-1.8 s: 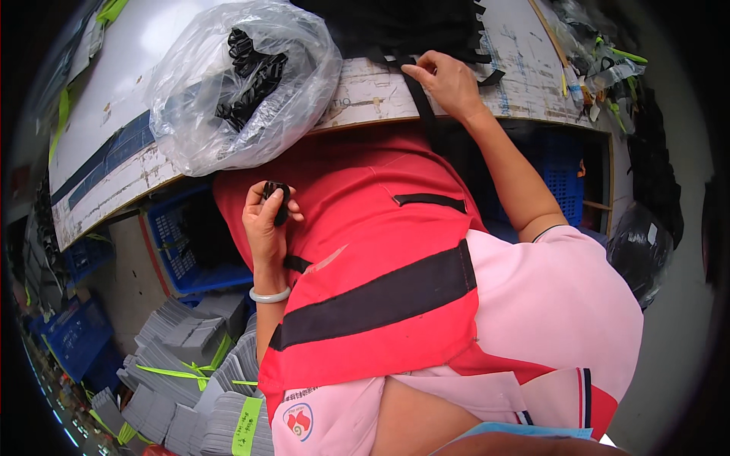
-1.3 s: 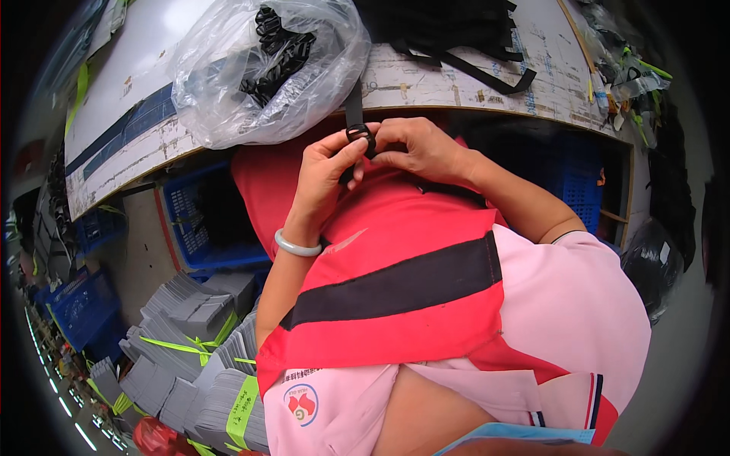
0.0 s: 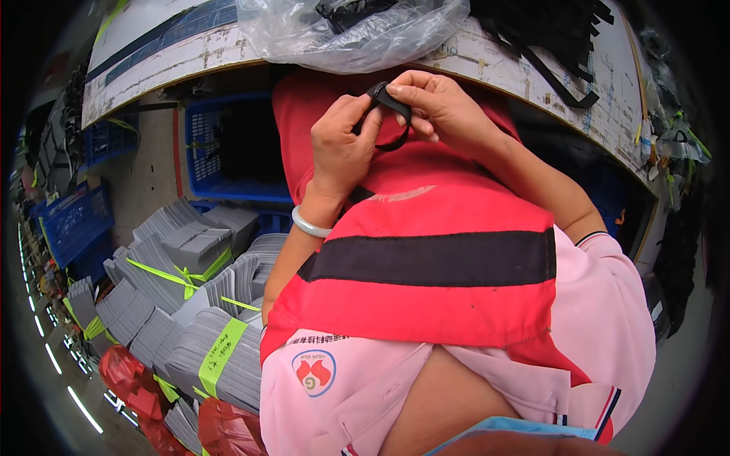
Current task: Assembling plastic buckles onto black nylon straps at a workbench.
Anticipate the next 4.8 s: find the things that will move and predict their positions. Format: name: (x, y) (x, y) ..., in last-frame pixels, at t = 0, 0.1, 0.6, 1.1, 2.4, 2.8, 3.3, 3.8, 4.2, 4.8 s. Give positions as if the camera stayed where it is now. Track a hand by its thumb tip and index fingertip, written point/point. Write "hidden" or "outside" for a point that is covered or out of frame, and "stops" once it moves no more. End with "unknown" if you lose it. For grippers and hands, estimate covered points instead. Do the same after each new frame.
black nylon strap: (399, 114) (391, 106) (384, 99) (386, 110) hidden hidden hidden hidden hidden hidden
black plastic buckle: hidden hidden hidden hidden (327, 99) (348, 124) (331, 117) (349, 110) (343, 96) (356, 111)
black nylon strap: hidden hidden hidden hidden (495, 33) (411, 117) (403, 129) (393, 122) (369, 107) (368, 131)
handful of black buckles: hidden hidden (359, 128) hidden (315, 129) (333, 161) (337, 154) (341, 148) (340, 138) hidden
left hand: (376, 109)/(375, 93) (372, 109)/(373, 93) (363, 93)/(369, 89) (370, 100)/(371, 90) (336, 106)/(333, 104) (322, 122)/(335, 146) (317, 117)/(324, 141) (330, 106)/(356, 110) (341, 101)/(351, 96) (350, 127)/(351, 116)
right hand: (393, 89)/(390, 98) (392, 86)/(387, 91) (396, 96)/(394, 93) (389, 90)/(389, 87) (498, 57)/(486, 42) (369, 90)/(366, 103) (362, 99)/(359, 113) (361, 98)/(352, 103) (367, 99)/(361, 92) (363, 95)/(366, 109)

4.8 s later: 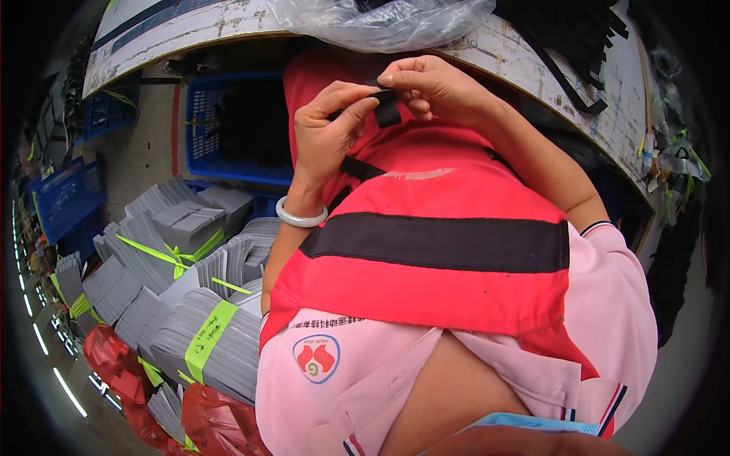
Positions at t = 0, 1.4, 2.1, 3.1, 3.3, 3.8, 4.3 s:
black plastic buckle: hidden (376, 71) (375, 69) (377, 69) (386, 72) (244, 129) hidden
black nylon strap: hidden (429, 125) (432, 115) (397, 87) (396, 91) (280, 125) hidden
left hand: (369, 104)/(371, 93) (377, 77)/(374, 67) (378, 84)/(377, 73) (370, 75)/(367, 66) (381, 81)/(379, 70) (231, 131)/(225, 113) outside
right hand: (385, 73)/(386, 88) (402, 96)/(406, 100) (397, 69)/(395, 85) (404, 82)/(403, 74) (394, 72)/(394, 67) (426, 31)/(422, 40) (419, 71)/(418, 80)

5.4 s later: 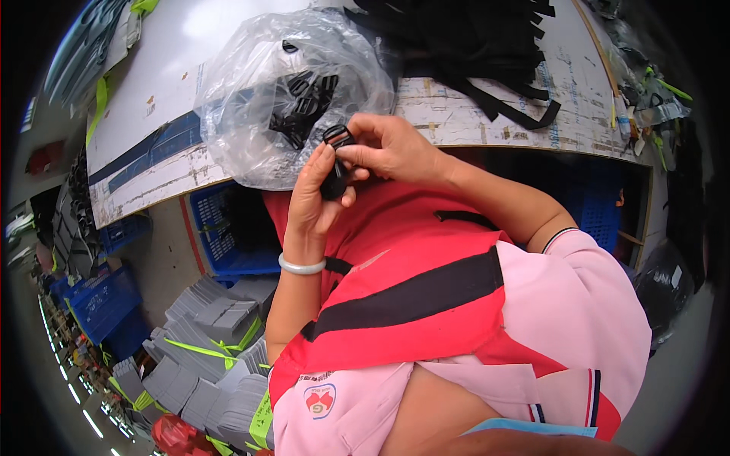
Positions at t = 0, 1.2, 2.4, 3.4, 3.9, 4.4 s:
black plastic buckle: (338, 138) (321, 147) (323, 185) (251, 250) hidden hidden
black nylon strap: hidden (382, 195) (345, 190) (295, 247) hidden hidden
black plastic buckle: hidden hidden hidden hidden (308, 208) (364, 228)
handful of black buckles: (334, 182) (323, 194) (326, 217) (252, 273) (310, 237) (348, 256)
left hand: (326, 149)/(342, 140) (319, 164)/(325, 156) (314, 181)/(323, 171) (240, 256)/(236, 245) (289, 208)/(297, 194) (355, 225)/(365, 231)
right hand: (346, 149)/(348, 149) (357, 171)/(355, 174) (338, 182)/(334, 178) (327, 166)/(331, 175) (317, 212)/(318, 213) (374, 189)/(362, 179)

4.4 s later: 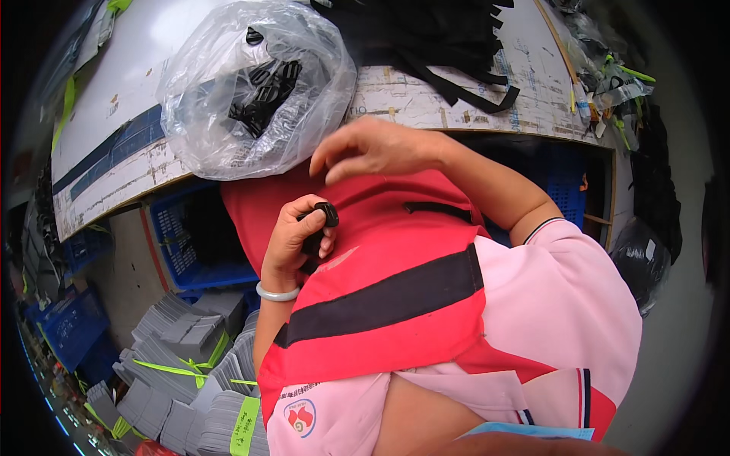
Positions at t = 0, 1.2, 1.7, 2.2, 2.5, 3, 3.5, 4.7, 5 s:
black plastic buckle: (327, 213) (296, 150) (280, 150) (282, 154) (284, 150) (283, 174) (282, 167) hidden hidden
black nylon strap: hidden (369, 179) (351, 175) (353, 182) (354, 174) (348, 195) (350, 198) hidden hidden
handful of black buckles: (313, 245) (284, 187) (274, 189) (276, 190) (276, 190) (286, 211) (268, 202) (296, 227) (282, 222)
left hand: (319, 209)/(329, 217) (302, 166)/(297, 151) (291, 164)/(287, 152) (291, 166)/(287, 153) (292, 166)/(287, 154) (275, 171)/(286, 164) (281, 175)/(280, 164) (288, 192)/(289, 182) (271, 184)/(275, 184)
right hand: (337, 169)/(324, 161) (313, 155)/(319, 171) (297, 145)/(296, 160) (300, 152)/(300, 163) (293, 140)/(294, 153) (294, 175)/(286, 170) (290, 171)/(284, 152) (297, 175)/(298, 183) (349, 121)/(349, 118)

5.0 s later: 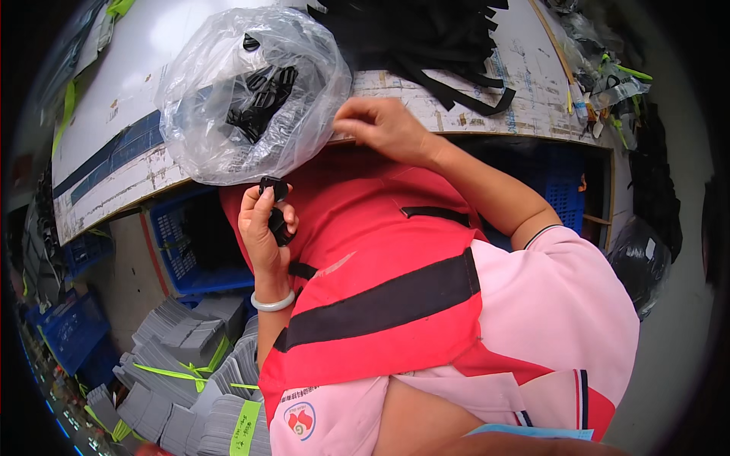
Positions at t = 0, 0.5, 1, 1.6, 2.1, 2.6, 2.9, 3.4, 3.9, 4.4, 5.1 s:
black plastic buckle: (273, 187) (307, 188) (319, 195) (359, 207) (291, 194) (286, 183) (288, 177) (288, 182) (285, 184) (296, 185) hidden
black nylon strap: (427, 83) (405, 90) (393, 122) (335, 177) (319, 219) (309, 226) (307, 224) (293, 197) (291, 196) (301, 206) hidden
black nylon strap: (473, 103) (473, 103) (473, 103) (473, 103) (473, 103) (473, 103) (473, 103) (473, 103) (473, 103) (473, 103) (452, 108)
handful of black buckles: (278, 228) (303, 226) (310, 233) (322, 216) (284, 227) (267, 217) (267, 215) (280, 228) (290, 227) (288, 228) (218, 270)
left hand: (267, 191)/(270, 191) (300, 189)/(307, 184) (311, 195)/(321, 190) (350, 209)/(353, 205) (282, 189)/(281, 182) (288, 191)/(280, 180) (291, 190)/(280, 183) (275, 190)/(281, 186) (282, 187)/(289, 180) (290, 194)/(290, 184) (206, 261)/(201, 243)
right hand: (342, 127)/(342, 123) (408, 103)/(406, 86) (371, 95)/(376, 94) (329, 141)/(321, 153) (312, 192)/(310, 195) (304, 185)/(312, 196) (304, 172)/(306, 184) (298, 181)/(288, 174) (303, 184)/(295, 181) (301, 178)/(301, 182) (396, 111)/(397, 89)

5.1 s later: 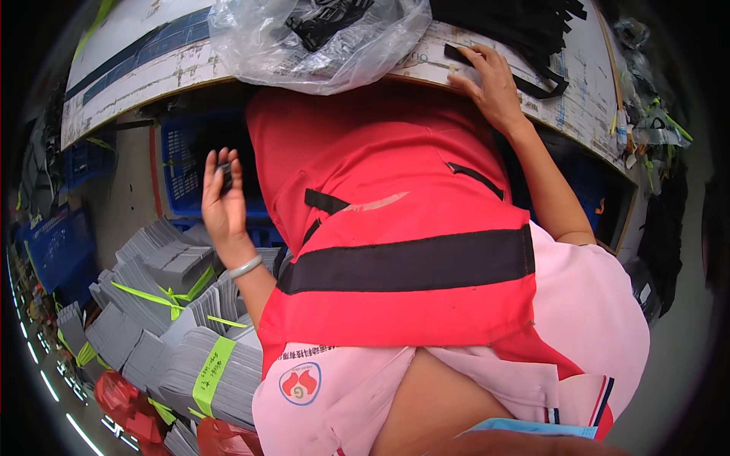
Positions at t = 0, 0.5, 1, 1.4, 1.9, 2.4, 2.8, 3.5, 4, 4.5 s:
black plastic buckle: (225, 173) (328, 102) (334, 101) (335, 102) (338, 102) (341, 140) hidden hidden hidden hidden
black nylon strap: (521, 83) (404, 139) (385, 132) (362, 140) (353, 131) (347, 149) hidden hidden hidden hidden
black plastic buckle: hidden hidden hidden hidden hidden hidden (169, 228) (323, 98) (336, 91) (331, 87)
black nylon strap: hidden hidden hidden hidden hidden hidden hidden (438, 41) (399, 130) (393, 126)
handful of black buckles: (226, 185) (315, 145) (316, 137) (319, 150) hidden hidden hidden hidden hidden hidden
left hand: (215, 172)/(214, 153) (316, 109)/(331, 107) (338, 119)/(334, 109) (326, 114)/(338, 106) (330, 103)/(335, 97) (325, 143)/(333, 142) (155, 214)/(158, 205) (311, 101)/(320, 99) (336, 106)/(339, 94) (335, 105)/(335, 94)
right hand: (460, 70)/(467, 51) (376, 105)/(373, 112) (349, 94)/(353, 110) (348, 99)/(341, 104) (356, 119)/(358, 105) (355, 105)/(357, 118) (458, 28)/(458, 0) (444, 58)/(442, 49) (355, 93)/(358, 113) (350, 86)/(352, 106)

